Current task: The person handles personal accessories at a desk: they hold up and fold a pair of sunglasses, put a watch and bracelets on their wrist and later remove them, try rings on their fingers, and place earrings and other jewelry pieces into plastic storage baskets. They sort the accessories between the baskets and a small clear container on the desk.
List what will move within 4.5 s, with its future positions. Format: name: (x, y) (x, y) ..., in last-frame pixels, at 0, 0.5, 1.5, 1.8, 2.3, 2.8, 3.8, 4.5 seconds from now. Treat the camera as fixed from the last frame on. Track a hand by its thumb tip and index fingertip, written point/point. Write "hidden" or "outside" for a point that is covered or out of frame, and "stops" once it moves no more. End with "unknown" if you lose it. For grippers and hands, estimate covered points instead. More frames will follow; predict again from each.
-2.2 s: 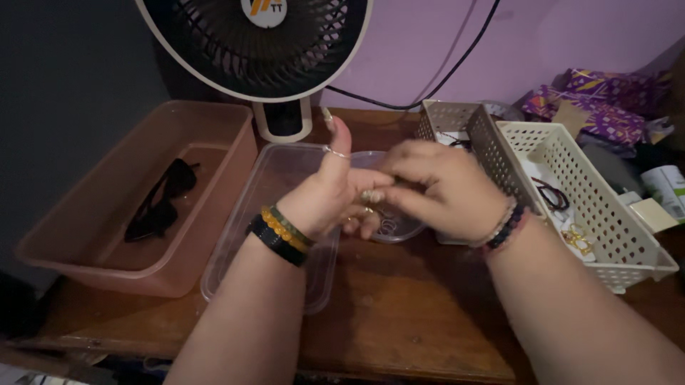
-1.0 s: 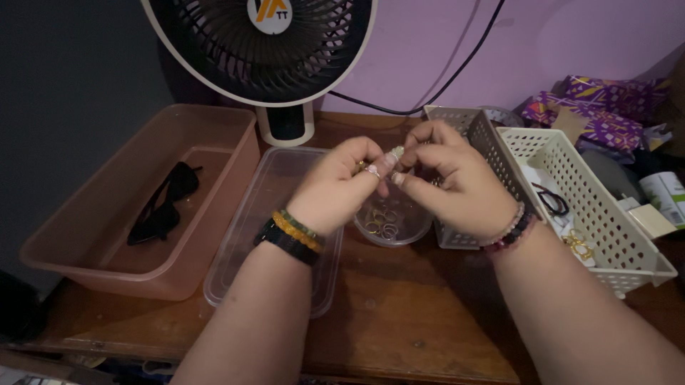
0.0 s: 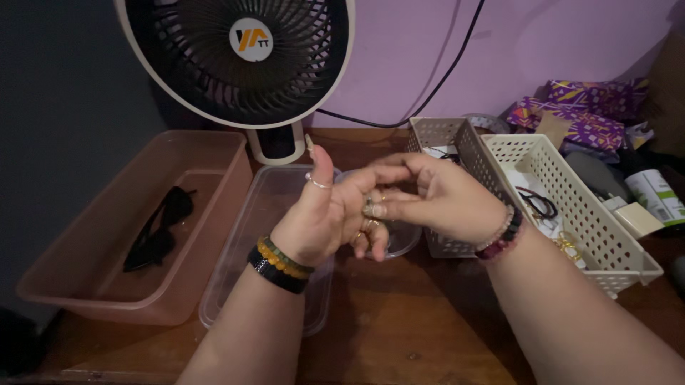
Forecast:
black wristwatch: (275, 274) (272, 262) (268, 262) (273, 267) (266, 263) (274, 271) (274, 265) (277, 260)
amber bead bracelet: (279, 263) (280, 251) (274, 251) (280, 256) (271, 252) (279, 261) (280, 253) (291, 250)
green bead bracelet: (287, 257) (287, 244) (280, 244) (285, 248) (277, 244) (285, 254) (286, 246) (296, 243)
dark chunky bead bracelet: (507, 233) (500, 234) (473, 240) (499, 243) (487, 239) (484, 242) (488, 240) (495, 242)
thin pale bead bracelet: (499, 229) (493, 229) hidden hidden hidden (477, 239) (480, 237) hidden
pink bead bracelet: (503, 246) (508, 239) (482, 245) (506, 251) (496, 244) (493, 247) (496, 246) (503, 247)
left hand: (306, 147)/(406, 176) (343, 147)/(366, 155) (278, 130)/(356, 143) (283, 135)/(364, 137) (260, 127)/(348, 122) (277, 137)/(368, 129) (295, 136)/(375, 143) (371, 182)/(357, 164)
right hand: (384, 207)/(370, 174) (389, 218)/(383, 194) (399, 245)/(396, 225) (372, 222)/(374, 195) (385, 233)/(389, 216) (370, 222)/(362, 196) (376, 224)/(369, 210) (381, 227)/(382, 193)

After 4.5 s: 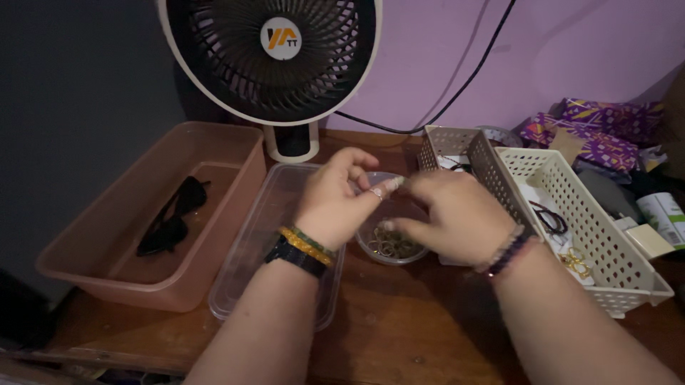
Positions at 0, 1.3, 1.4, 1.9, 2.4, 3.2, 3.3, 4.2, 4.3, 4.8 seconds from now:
black wristwatch: (292, 256) (282, 257) (291, 266) (226, 328) (56, 235) (117, 208) (109, 220) (67, 217) (80, 202) (117, 195)
amber bead bracelet: (306, 247) (290, 247) (299, 256) (258, 319) (67, 219) (139, 195) (134, 204) (79, 201) (94, 187) (138, 182)
green bead bracelet: (311, 241) (296, 240) (304, 249) (267, 306) (77, 209) hidden hidden (90, 193) (103, 180) (108, 194)
dark chunky bead bracelet: (511, 252) (500, 259) (495, 251) (406, 146) (272, 138) (273, 164) (269, 167) (202, 166) (201, 157) hidden
thin pale bead bracelet: hidden (493, 253) (481, 245) (378, 178) (205, 150) (191, 210) (187, 214) (170, 260) stops
pink bead bracelet: (518, 258) (509, 264) (505, 257) (375, 199) (254, 146) (248, 176) (247, 178) (237, 170) (239, 170) (239, 192)
left hand: (389, 185)/(376, 167) (385, 177)/(382, 174) (399, 184)/(393, 187) (367, 187)/(350, 183) (174, 133)/(183, 153) (180, 197)/(186, 166) (175, 183)/(167, 177) (167, 125)/(178, 150) (178, 121)/(189, 150) (186, 159)/(172, 163)
right hand: (397, 231)/(399, 198) (405, 248)/(406, 219) (397, 234)/(401, 205) (313, 149)/(310, 136) (210, 159)/(215, 159) (191, 174)/(191, 169) (197, 163)/(193, 153) (194, 153)/(208, 154) (192, 163)/(191, 170) (201, 208)/(196, 185)

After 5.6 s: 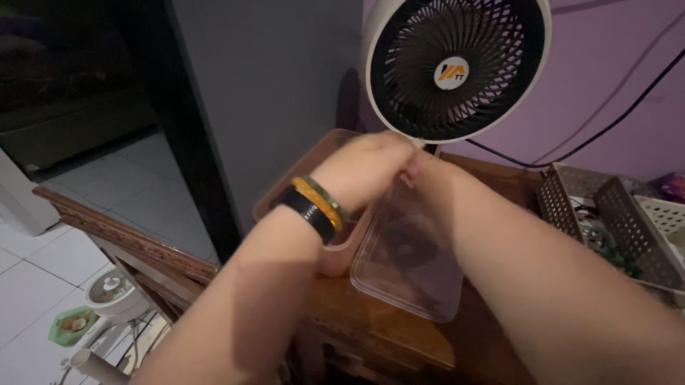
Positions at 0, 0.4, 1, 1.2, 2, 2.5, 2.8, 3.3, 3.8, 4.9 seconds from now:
black wristwatch: (306, 212) (284, 175) (268, 171) (286, 179) (297, 184) (298, 180) (272, 185) (287, 201) (288, 166) (286, 194)
amber bead bracelet: (318, 201) (294, 165) (281, 162) (300, 173) (303, 174) (313, 176) (284, 178) (304, 197) (296, 153) hidden
green bead bracelet: (326, 196) (301, 160) hidden hidden (316, 175) (343, 158) hidden hidden hidden hidden
pink bead bracelet: (412, 168) (357, 168) (319, 192) (334, 197) (338, 231) stops
left hand: (411, 146)/(417, 171) (369, 131)/(365, 157) (340, 151)/(325, 178) (352, 173)/(335, 189) (333, 174)/(321, 167) (355, 170)/(355, 171) (366, 157)/(368, 176) (344, 207)/(340, 199) (342, 154)/(334, 151) (323, 126)/(334, 138)
right hand: (366, 138)/(357, 141) (344, 162)/(333, 173) (334, 188)/(321, 176) (354, 190)/(349, 182) (326, 182)/(328, 193) (352, 146)/(348, 163) (371, 138)/(362, 153) (344, 169)/(349, 158) (316, 169)/(316, 159) (343, 205)/(361, 203)

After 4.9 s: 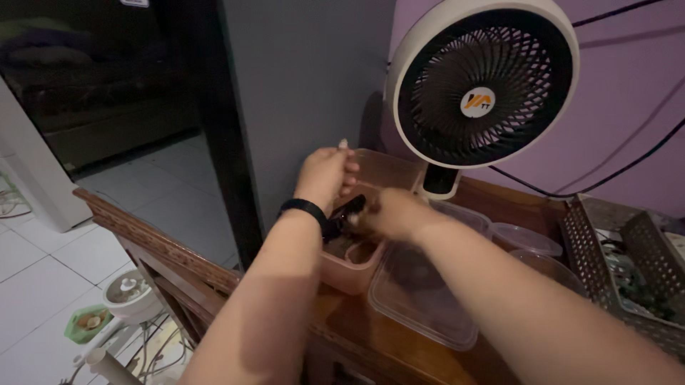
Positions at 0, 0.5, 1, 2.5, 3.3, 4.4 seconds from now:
black wristwatch: (304, 210) (316, 198) (328, 193) (369, 173) (357, 173) hidden
left hand: (345, 146)/(354, 157) (330, 121)/(342, 131) (343, 127)/(351, 138) (395, 163)/(407, 164) (373, 165)/(383, 152) (376, 177)/(371, 175)
right hand: (360, 223)/(377, 222) (340, 222)/(344, 211) (346, 214)/(349, 200) (377, 170)/(385, 177) (367, 172)/(372, 174) (372, 213)/(393, 203)

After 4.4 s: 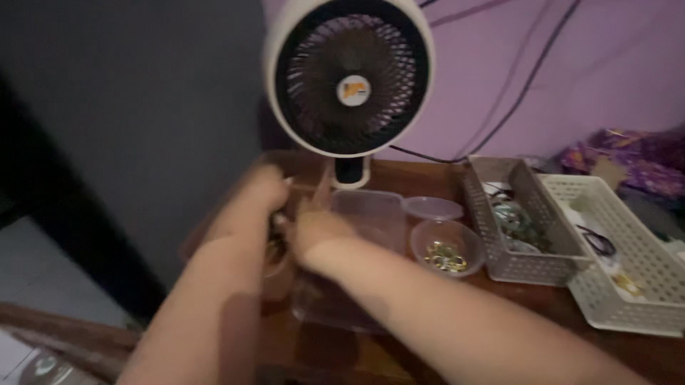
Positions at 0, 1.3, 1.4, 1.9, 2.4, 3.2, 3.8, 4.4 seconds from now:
brown bead bracelet: (595, 242) (590, 231) (589, 230) (606, 204) (652, 181) outside outside outside
thin black bead bracelet: (600, 246) (600, 246) (600, 246) (600, 246) (600, 246) hidden hidden (643, 223)
left hand: (287, 178)/(284, 177) (576, 239)/(578, 229) (574, 240)/(580, 225) (584, 216)/(579, 190) (618, 182)/(615, 170) (663, 218)/(666, 223) (629, 245)/(623, 233) (620, 193)/(607, 194)
right hand: (281, 219)/(306, 203) (608, 267)/(587, 255) (597, 250)/(587, 240) (602, 196)/(597, 202) (681, 163)/(664, 167) outside outside (651, 179)/(622, 184)

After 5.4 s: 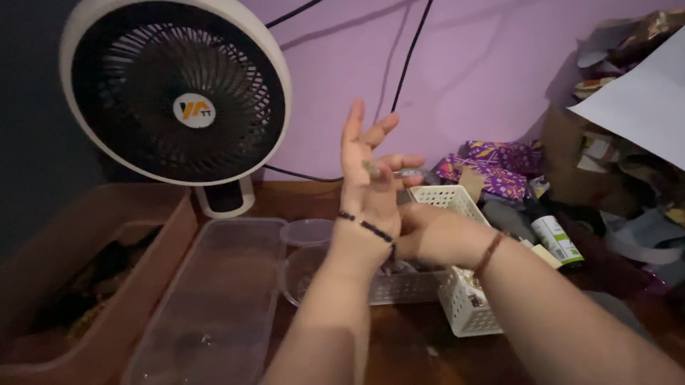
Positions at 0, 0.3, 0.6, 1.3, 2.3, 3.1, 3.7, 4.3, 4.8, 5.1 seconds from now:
brown bead bracelet: (489, 255) (477, 240) (455, 242) (492, 258) (455, 246) (501, 218) (505, 225) (474, 239) (459, 240) (505, 212)
thin black bead bracelet: (367, 228) (337, 254) (344, 247) (347, 249) (347, 247) (333, 254) (333, 254) (349, 259) (340, 250) (345, 246)
blue bead bracelet: hidden hidden hidden (424, 196) (444, 248) (495, 216) (500, 222) (467, 237) (449, 244) (499, 211)
translucent pale pink bracelet: hidden hidden hidden hidden hidden (405, 184) (408, 201) (367, 248) (347, 247) (354, 245)
left hand: (389, 159)/(355, 98) (396, 171)/(387, 151) (401, 192)/(393, 190) (379, 167)/(388, 167) (379, 185)/(371, 177) (381, 167)/(404, 168) (389, 181)/(404, 142) (393, 161)/(320, 118) (385, 181)/(379, 172) (395, 190)/(393, 181)
right hand: (387, 253)/(377, 241) (381, 251)/(386, 246) (394, 258)/(394, 250) (433, 186)/(399, 165) (394, 262)/(390, 252) (405, 185)/(388, 183) (402, 239)/(398, 238) (387, 266)/(381, 257) (404, 253)/(403, 246) (407, 206)/(408, 213)

